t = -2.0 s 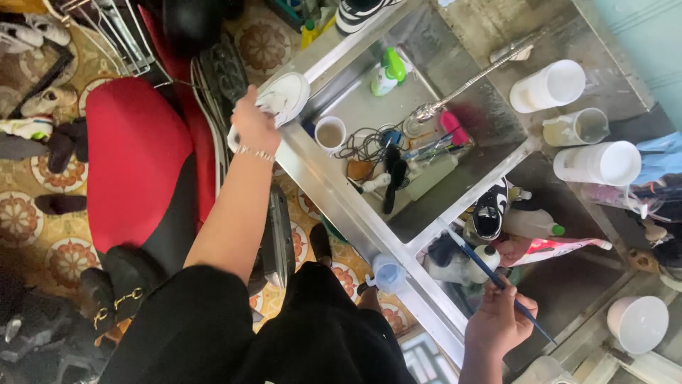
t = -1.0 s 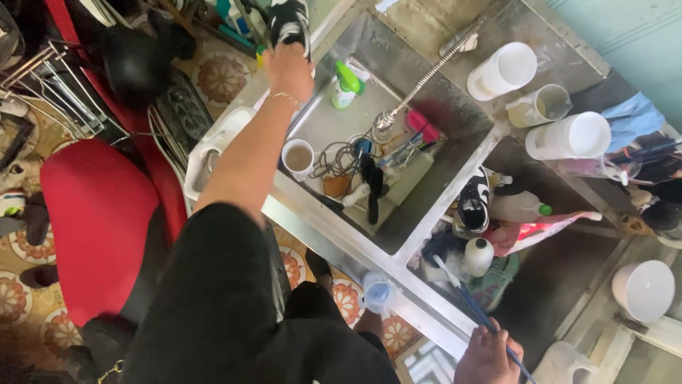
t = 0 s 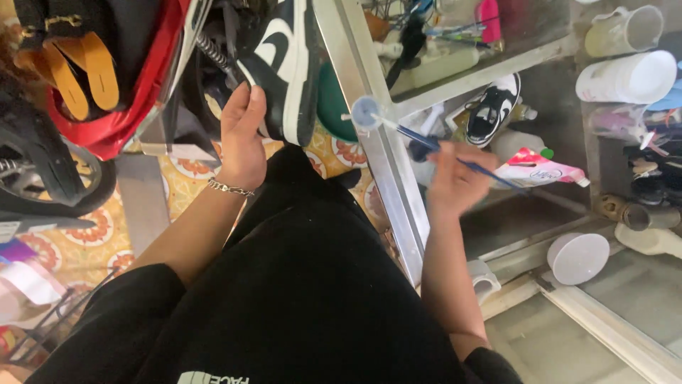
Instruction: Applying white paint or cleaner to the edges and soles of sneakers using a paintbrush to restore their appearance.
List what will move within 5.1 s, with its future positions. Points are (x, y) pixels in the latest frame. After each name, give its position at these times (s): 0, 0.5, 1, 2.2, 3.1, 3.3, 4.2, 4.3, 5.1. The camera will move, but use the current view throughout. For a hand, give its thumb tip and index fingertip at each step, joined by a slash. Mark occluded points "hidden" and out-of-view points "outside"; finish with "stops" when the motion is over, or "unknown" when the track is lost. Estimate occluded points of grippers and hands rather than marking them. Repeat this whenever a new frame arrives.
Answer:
black and white Nike sneaker: (281, 62) (257, 62) outside (387, 218) (460, 251) (449, 249) (462, 290) (460, 281) (463, 250)
blue-handled paintbrush: (448, 153) (387, 122) (448, 168) (484, 213) (486, 226) (486, 223) (494, 211) (490, 226) (503, 221)
left hand: (252, 93)/(263, 90) (258, 107)/(260, 122) (286, 53)/(281, 78) (367, 129)/(323, 148) (381, 154)/(333, 170) (377, 156)/(329, 172) (371, 179)/(320, 190) (368, 178)/(318, 189) (363, 181)/(311, 192)
right hand: (445, 141)/(457, 160) (378, 109)/(384, 119) (474, 179)/(473, 191) (522, 224)/(528, 239) (528, 240)/(533, 256) (528, 234)/(534, 254) (534, 235)/(536, 246) (533, 246)/(534, 256) (545, 233)/(545, 255)

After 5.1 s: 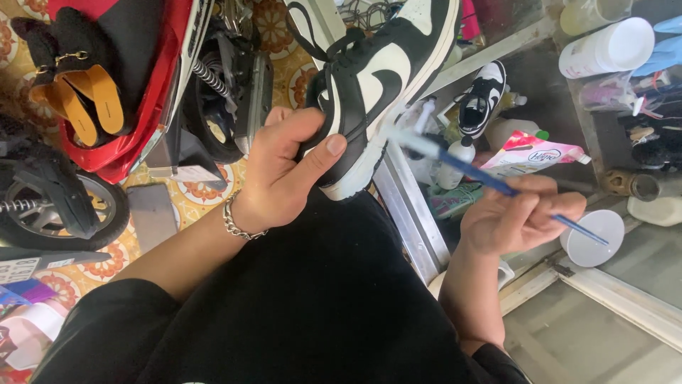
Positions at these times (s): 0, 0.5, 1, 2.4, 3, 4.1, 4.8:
black and white Nike sneaker: (382, 87) (382, 81) (381, 75) (374, 95) (370, 99) (350, 104) (256, 79)
blue-handled paintbrush: (493, 183) (496, 159) (499, 172) (526, 150) (504, 165) (525, 150) (402, 119)
left hand: (339, 138)/(292, 156) (343, 136)/(298, 159) (342, 133)/(302, 157) (330, 139)/(285, 157) (314, 135)/(306, 164) (303, 140)/(262, 158) (232, 102)/(240, 130)
right hand: (535, 187)/(539, 210) (542, 163)/(537, 175) (548, 172)/(546, 186) (570, 159)/(561, 175) (550, 176)/(563, 187) (561, 158)/(572, 174) (392, 109)/(400, 121)

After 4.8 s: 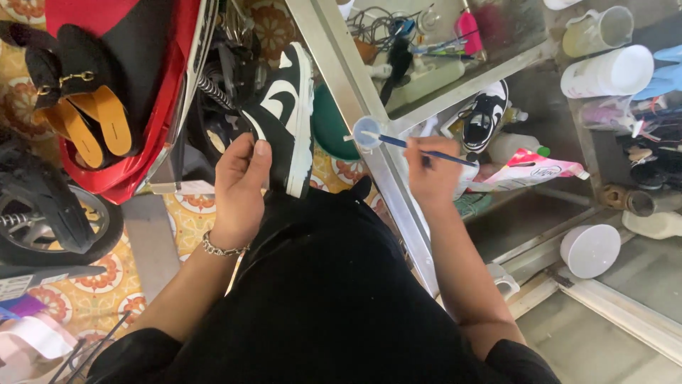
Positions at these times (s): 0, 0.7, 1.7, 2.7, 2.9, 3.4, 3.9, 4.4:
black and white Nike sneaker: (282, 117) (287, 109) (376, 129) (384, 137) (377, 144) (365, 146) (282, 118) (249, 123)
blue-handled paintbrush: (420, 149) (466, 162) (502, 229) (518, 218) (513, 235) (519, 224) (453, 157) (405, 145)
left hand: (259, 141)/(265, 168) (288, 137)/(287, 140) (375, 163)/(360, 170) (377, 199)/(373, 181) (373, 185)/(369, 181) (365, 167)/(361, 172) (304, 169)/(284, 128) (273, 162)/(259, 150)
right hand: (410, 139)/(417, 152) (458, 148)/(468, 163) (534, 239)/(548, 240) (553, 227)/(565, 232) (547, 247)/(562, 245) (549, 236)/(567, 244) (448, 147)/(455, 162) (397, 140)/(397, 143)

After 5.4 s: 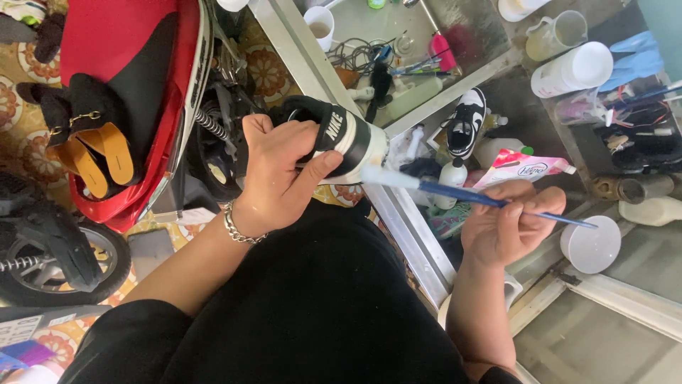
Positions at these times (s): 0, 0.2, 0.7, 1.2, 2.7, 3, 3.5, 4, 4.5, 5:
black and white Nike sneaker: (336, 137) (344, 141) (352, 140) (354, 138) (343, 129) (299, 80) (217, 79) (264, 102) (323, 131) (337, 142)
blue-handled paintbrush: (477, 198) (492, 194) (491, 197) (499, 191) (500, 181) (475, 154) (375, 157) (444, 145) (468, 159) (482, 183)
left hand: (332, 151)/(302, 171) (343, 152)/(309, 174) (351, 153)/(321, 175) (356, 159)/(326, 174) (343, 154)/(317, 167) (323, 147)/(282, 137) (236, 104)/(180, 68) (244, 62)/(247, 41) (318, 86)/(332, 63) (337, 96)/(362, 80)
right hand: (513, 201)/(528, 205) (531, 200)/(545, 207) (534, 199)/(536, 206) (543, 193)/(537, 207) (546, 178)/(536, 197) (503, 153)/(502, 165) (362, 153)/(368, 155) (470, 143)/(468, 152) (503, 173)/(514, 180) (519, 191)/(528, 206)

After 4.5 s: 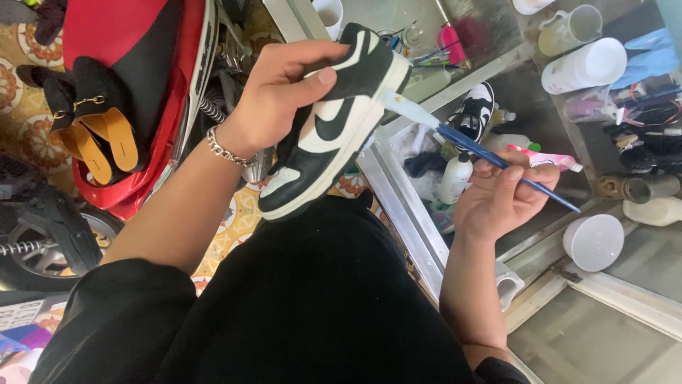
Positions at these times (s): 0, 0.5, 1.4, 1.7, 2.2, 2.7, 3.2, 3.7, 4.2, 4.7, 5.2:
black and white Nike sneaker: (335, 121) (352, 132) (350, 142) (349, 143) (349, 147) (344, 147) (347, 133) (347, 124) (339, 125) (308, 126) (238, 84)
blue-handled paintbrush: (480, 153) (493, 178) (515, 170) (513, 178) (506, 182) (512, 167) (486, 196) (486, 181) (473, 174) (452, 171) (436, 134)
left hand: (332, 73)/(346, 50) (355, 84)/(378, 69) (353, 102)/(371, 83) (353, 109)/(373, 90) (355, 116)/(378, 96) (347, 112)/(367, 96) (342, 91)/(364, 68) (339, 81)/(356, 53) (331, 82)/(344, 54) (298, 83)/(310, 57) (235, 83)/(204, 24)
right hand: (515, 168)/(526, 175) (532, 187)/(540, 202) (552, 186)/(560, 198) (549, 190)/(559, 203) (545, 195)/(555, 201) (549, 184)/(558, 194) (521, 206)/(535, 212) (518, 182)/(531, 195) (505, 178)/(518, 184) (482, 174)/(495, 179) (434, 122)/(425, 135)

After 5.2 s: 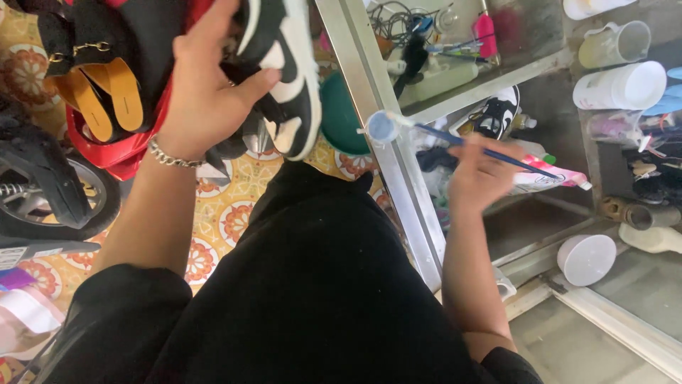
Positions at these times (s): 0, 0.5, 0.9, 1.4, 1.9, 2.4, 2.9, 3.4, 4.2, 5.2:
black and white Nike sneaker: (282, 69) (247, 61) (303, 76) (403, 121) (425, 138) (424, 144) (407, 129) (389, 109) (381, 110) (272, 67)
blue-handled paintbrush: (474, 147) (407, 140) (485, 153) (501, 181) (525, 195) (519, 196) (514, 205) (510, 205) (506, 199) (409, 147)
left hand: (278, 68)/outside (247, 65)/(216, 70) (280, 32)/(270, 53) (409, 72)/(387, 92) (435, 98)/(397, 113) (434, 105)/(401, 122) (416, 75)/(374, 100) (391, 48)/(355, 76) (386, 51)/(367, 80) (287, 99)/(264, 50)
right hand: (475, 135)/(461, 146) (396, 137)/(402, 138) (511, 151)/(508, 165) (545, 180)/(541, 190) (570, 197)/(556, 211) (564, 192)/(556, 202) (559, 200)/(546, 217) (553, 201)/(547, 213) (547, 194)/(540, 205) (401, 140)/(403, 142)

